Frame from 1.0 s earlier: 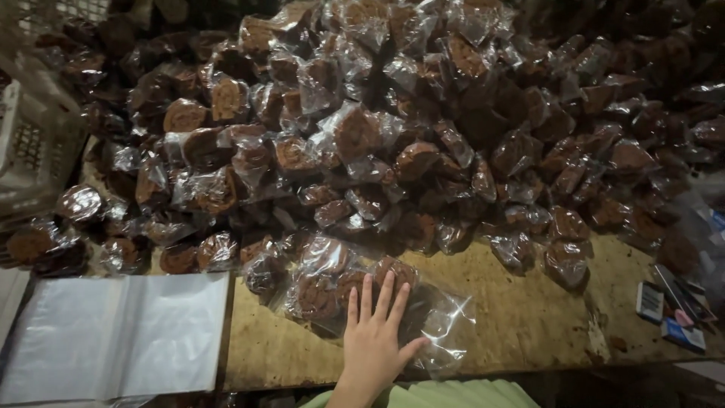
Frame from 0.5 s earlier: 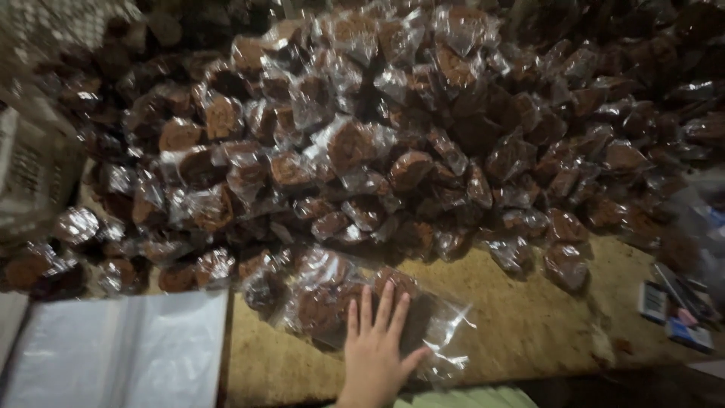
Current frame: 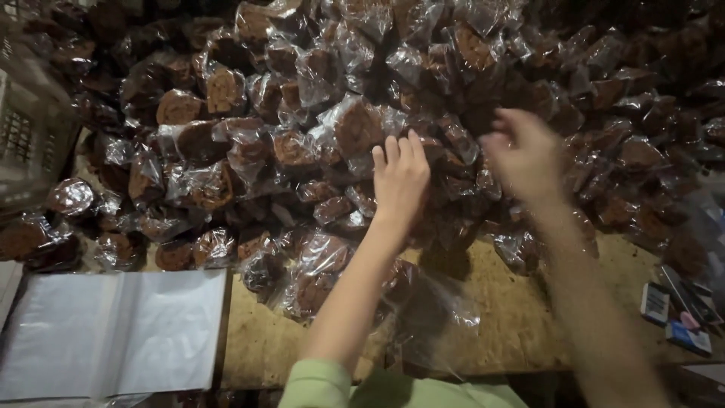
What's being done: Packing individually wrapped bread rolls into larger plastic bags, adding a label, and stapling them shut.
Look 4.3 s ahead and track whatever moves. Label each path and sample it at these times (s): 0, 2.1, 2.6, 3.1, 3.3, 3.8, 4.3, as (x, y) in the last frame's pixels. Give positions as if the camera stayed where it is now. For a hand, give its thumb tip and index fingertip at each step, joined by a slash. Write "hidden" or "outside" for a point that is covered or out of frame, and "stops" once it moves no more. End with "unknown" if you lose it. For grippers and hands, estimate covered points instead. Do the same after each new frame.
clear plastic bag of rolls: (357, 289) (357, 289) (357, 289) (369, 297) stops
wrapped bread roll: (421, 156) (460, 327) (477, 354) (505, 351) (486, 344) (439, 317) (412, 343)
right hand: (486, 140)/(497, 112) (460, 328)/(448, 312) (484, 345)/(470, 328) (525, 343)/(497, 331) (482, 340)/(465, 332) (457, 324)/(451, 314) (414, 345)/(428, 330)

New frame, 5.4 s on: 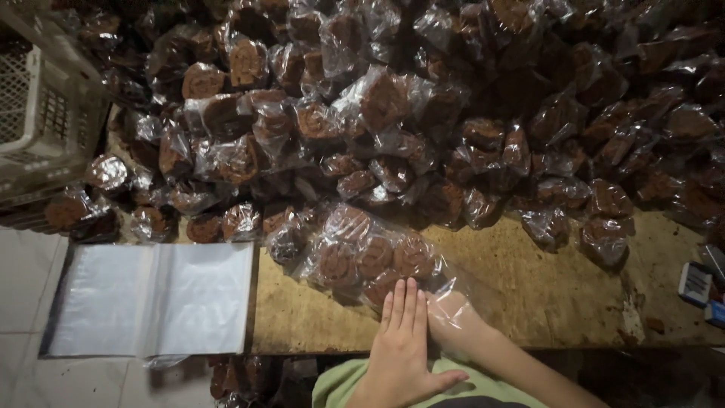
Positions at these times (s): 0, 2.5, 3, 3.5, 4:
white printed label: hidden hidden (647, 281) (649, 284) (564, 331)
left hand: (470, 374)/(421, 289) (440, 292)/(421, 246) (439, 293)/(421, 247) (439, 293)/(421, 247) (404, 301)/(392, 264)

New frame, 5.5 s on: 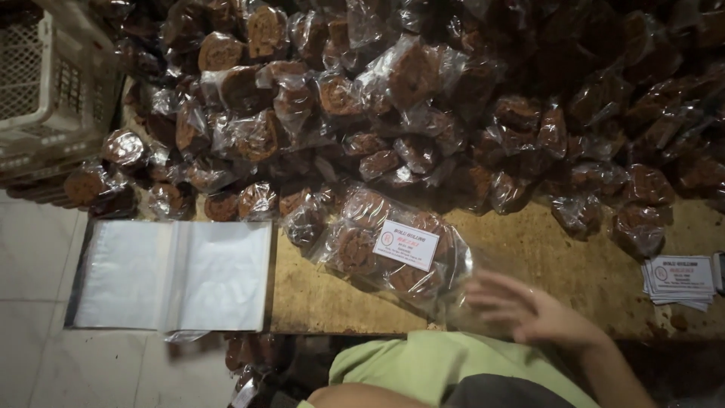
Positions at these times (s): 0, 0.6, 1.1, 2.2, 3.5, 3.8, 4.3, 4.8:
clear plastic bag of rolls: (391, 252) (462, 250) (488, 274) (469, 247) (488, 287) (479, 285) (489, 280) (495, 277)
left hand: outside (449, 284)/(453, 241) (471, 280)/(471, 283) (472, 279)/(472, 251) (486, 311)/(500, 303) (467, 281)/(477, 257) (490, 298)/(484, 278) (499, 293)/(499, 289)
right hand: (494, 325)/(473, 277) (628, 363)/(591, 317) (539, 240)/(547, 234) (479, 259)/(469, 262) (510, 317)/(509, 307) (519, 321)/(498, 283) (507, 306)/(504, 272) (530, 297)/(520, 285)

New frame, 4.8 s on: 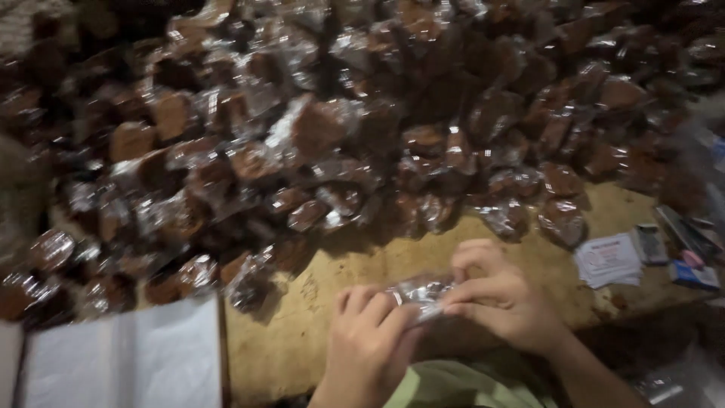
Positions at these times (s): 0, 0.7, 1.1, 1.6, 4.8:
clear plastic bag of rolls: (419, 298) (450, 273) (499, 282) (492, 296) hidden
metal stapler with pink tips: (685, 235) (709, 215) (613, 309) (610, 303) (518, 264)
left hand: (418, 317)/(417, 313) (449, 293)/(448, 295) (502, 300)/(495, 312) (515, 337)/(493, 339) unknown
right hand: (452, 312)/(443, 301) (702, 215)/(695, 211) (533, 322)/(521, 310) (597, 345)/(548, 316) (363, 236)/(343, 222)

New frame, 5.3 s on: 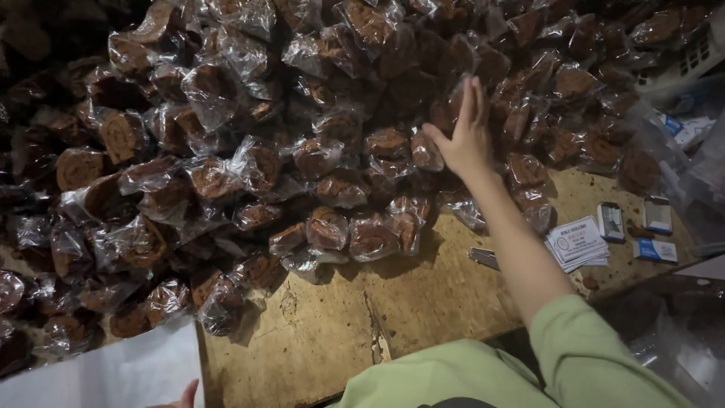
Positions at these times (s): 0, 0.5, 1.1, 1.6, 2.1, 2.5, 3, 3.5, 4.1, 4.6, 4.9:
clear plastic bag: (119, 374) (134, 375) (300, 320) (321, 344) (273, 356) (380, 365) (334, 298) (335, 303) (325, 289) (310, 306) (323, 309)
wrapped bread roll: (372, 237) (372, 237) (379, 246) (395, 288) (388, 302) (399, 346) (406, 358) (408, 356) (356, 303) (298, 325) (303, 324)
wrapped bread roll: (451, 113) (465, 146) (386, 209) stops
right hand: (428, 122)/(473, 77) (448, 168)/(452, 146) (374, 263)/(371, 251) (388, 301)/(396, 264) (405, 323)/(377, 306) (403, 331)/(374, 336) (405, 352)/(388, 351) (405, 347)/(365, 320) (338, 321)/(329, 300) (346, 338)/(355, 351) (326, 242)/(311, 217)

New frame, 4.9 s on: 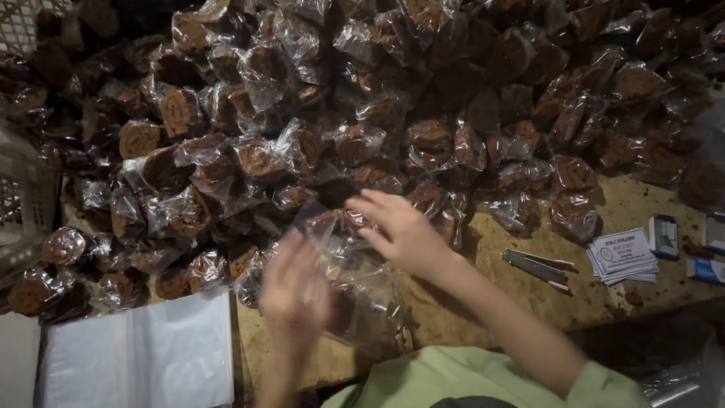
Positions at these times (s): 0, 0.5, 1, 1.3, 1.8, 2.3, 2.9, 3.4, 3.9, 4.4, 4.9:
clear plastic bag: (357, 295) (357, 295) (357, 295) (347, 304) (339, 290) (340, 296) (340, 305) (330, 289) (289, 267) (265, 248) (265, 248)
wrapped bread roll: (336, 308) (336, 308) (336, 308) (336, 308) (336, 308) (328, 309) (328, 319) (306, 306) (280, 298) stops
wrapped bread roll: (362, 215) (425, 195) (464, 278) (459, 303) (376, 281) (387, 276) (366, 290) (348, 281) (315, 267) stops
wrapped bread roll: (298, 147) (318, 159) (365, 229) (365, 229) (365, 229) (365, 229) (365, 229) (365, 229) (365, 229) (348, 214) (421, 248)
left hand: (317, 261)/(314, 239) (331, 173)/(316, 157) (358, 321)/(333, 278) (399, 332)/(352, 288) (385, 317)/(378, 282) (386, 273)/(379, 253) (430, 305)/(410, 288) (389, 317)/(356, 266) (377, 322)/(342, 265) (326, 236)/(330, 209) (426, 333)/(410, 283)
right hand: (362, 235)/(349, 209) (418, 197)/(427, 176) (464, 292)/(462, 264) (462, 323)/(448, 283) (377, 285)/(383, 260) (389, 287)/(399, 264) (405, 299)/(392, 285) (381, 313)/(384, 304) (384, 314)/(369, 305) (370, 246)/(355, 225) (417, 265)/(435, 227)

